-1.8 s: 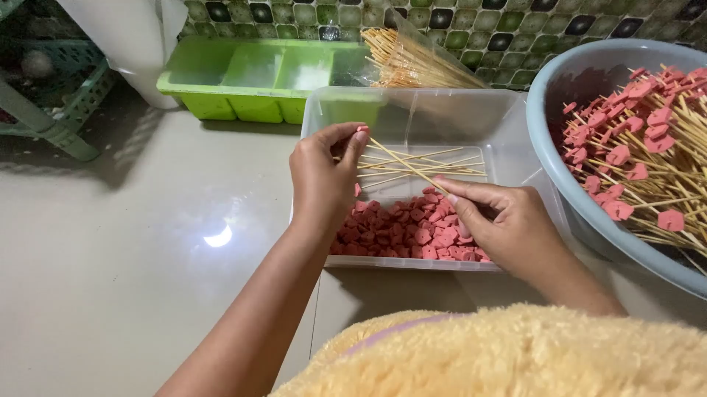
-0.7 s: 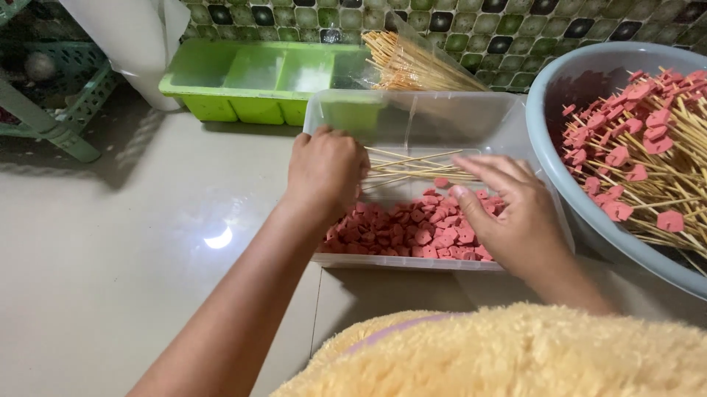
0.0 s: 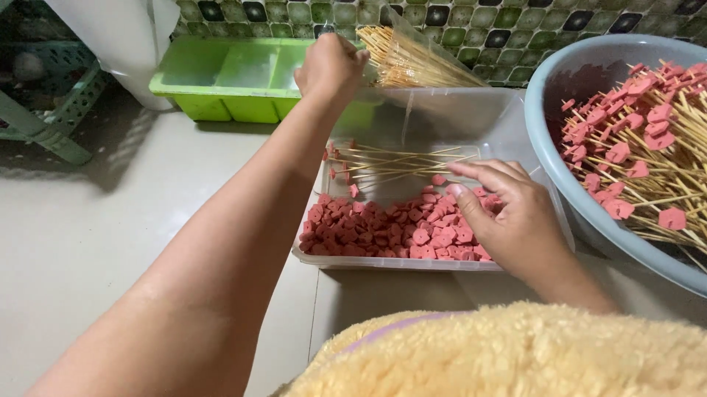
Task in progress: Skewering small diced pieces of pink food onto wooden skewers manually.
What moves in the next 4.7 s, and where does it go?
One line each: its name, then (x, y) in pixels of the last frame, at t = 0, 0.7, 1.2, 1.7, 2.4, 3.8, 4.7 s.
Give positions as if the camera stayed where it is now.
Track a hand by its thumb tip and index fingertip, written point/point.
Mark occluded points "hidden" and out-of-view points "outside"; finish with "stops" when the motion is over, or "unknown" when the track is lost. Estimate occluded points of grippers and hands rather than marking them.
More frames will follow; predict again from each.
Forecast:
wooden skewer: hidden (325, 36) (509, 192) (449, 163) (444, 172) (464, 166) (424, 185)
left hand: (367, 51)/(348, 74) (282, 27)/(289, 39) (467, 283)/(458, 282) (404, 237)/(403, 228) (384, 224)/(403, 215) (394, 222)/(402, 215) (363, 159)/(368, 145)
right hand: (455, 192)/(447, 167) (457, 192)/(453, 149) (476, 201)/(447, 190) (508, 224)/(480, 189) (496, 216)/(465, 200) (496, 218)/(489, 193) (481, 217)/(455, 210)

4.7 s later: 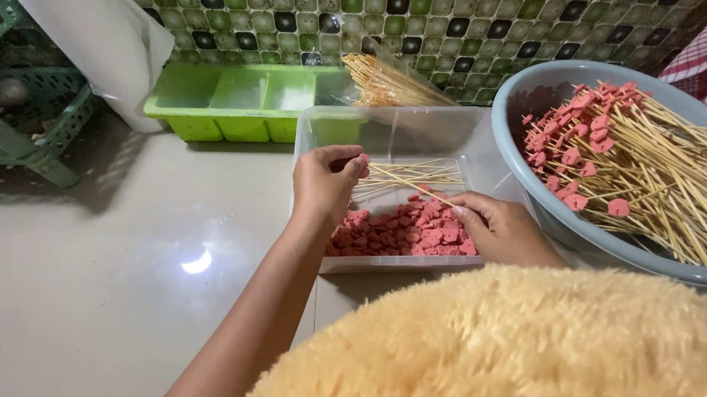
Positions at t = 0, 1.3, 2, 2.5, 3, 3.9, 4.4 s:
wooden skewer: (413, 185) (398, 175) hidden hidden hidden hidden hidden
left hand: (361, 164)/(364, 153) (391, 201)/(384, 191) (328, 96)/(347, 100) (343, 71)/(342, 85) unknown
right hand: (463, 210)/(441, 206) (450, 166)/(435, 172) (442, 177)/(422, 169) (440, 175)/(423, 168) (433, 133)/(467, 74) (451, 169)/(436, 173) (450, 171)/(435, 175)

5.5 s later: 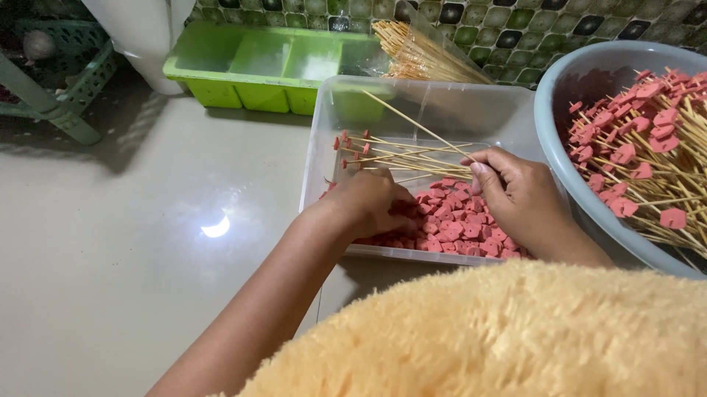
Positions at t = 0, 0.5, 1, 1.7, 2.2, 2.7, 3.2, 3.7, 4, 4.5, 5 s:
wooden skewer: (421, 127) (421, 128) (418, 129) (418, 132) (411, 137) (412, 136) (409, 132) (409, 125) (409, 126) (411, 130) (416, 139)
left hand: (410, 218)/(410, 204) (398, 211)/(402, 208) (392, 207)/(402, 202) (398, 203)/(405, 193) (409, 199)/(404, 174) (393, 189)/(397, 194) (359, 105)/(363, 97) (345, 93)/(346, 81) (347, 95)/(348, 80) (349, 105)/(358, 85) (374, 140)/(367, 87)
right hand: (481, 164)/(463, 166) (483, 167)/(464, 167) (483, 166)/(465, 167) (481, 167)/(462, 167) (476, 165)/(456, 161) (477, 169)/(456, 163) (462, 180)/(450, 164) (467, 175)/(456, 160) (468, 175)/(455, 162) (470, 176)/(455, 164) (476, 170)/(464, 160)

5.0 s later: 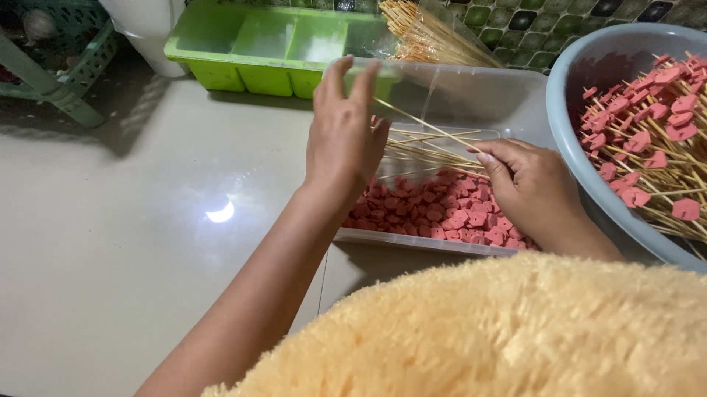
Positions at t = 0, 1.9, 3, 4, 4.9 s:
wooden skewer: hidden hidden (473, 82) (468, 102) (465, 100)
left hand: (380, 124)/(373, 68) (358, 19)/(353, 37) (382, 181)/(396, 188) (416, 174)/(406, 170) (440, 209)/(429, 209)
right hand: (484, 156)/(472, 145) (489, 132)/(490, 90) (499, 145)/(479, 134) stops

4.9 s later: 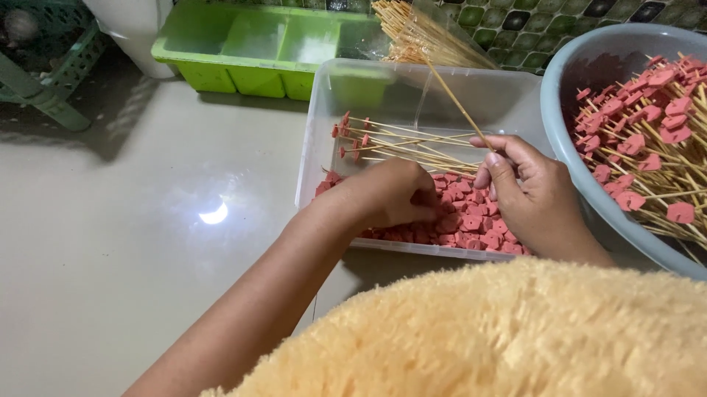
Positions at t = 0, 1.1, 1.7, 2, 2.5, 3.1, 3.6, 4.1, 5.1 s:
wooden skewer: (461, 107) (434, 116) (431, 123) (432, 129) (426, 145) hidden hidden hidden hidden
small pink food piece: hidden (372, 79) (382, 84) (385, 100) hidden hidden hidden hidden hidden
left hand: (436, 217)/(424, 217) (376, 80)/(375, 73) (389, 95)/(386, 76) (385, 111)/(394, 89) (379, 129)/(371, 128) (365, 34)/(379, 25) (371, 22)/(372, 25) unknown
right hand: (491, 156)/(471, 146) (482, 160)/(467, 155) (477, 164)/(464, 156) (476, 165)/(466, 160) (477, 165)/(472, 134) (478, 164)/(468, 134) (475, 162)/(464, 137) (475, 159)/(480, 114) (498, 161)/(497, 95)

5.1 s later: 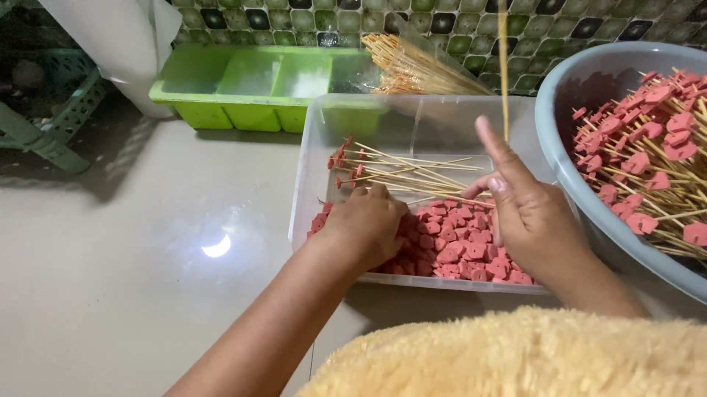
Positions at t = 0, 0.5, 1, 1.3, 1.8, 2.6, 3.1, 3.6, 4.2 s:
wooden skewer: (504, 75) (452, 114) (424, 147) (414, 163) (416, 167) (419, 176) (417, 181) hidden hidden
left hand: (398, 240)/(399, 220) (392, 219)/(390, 220) (382, 147)/(385, 154) (371, 135)/(373, 132) (368, 132)/(367, 126) (357, 159)/(363, 176) (354, 174)/(365, 179) (361, 63)/(377, 64) (357, 56)/(359, 65)
right hand: (492, 190)/(484, 124) (487, 190)/(471, 150) (478, 200)/(456, 170) (470, 213)/(441, 176) (470, 213)/(443, 179) (472, 213)/(441, 186) (470, 198)/(466, 153) (468, 196)/(460, 166) (468, 197)/(458, 172)

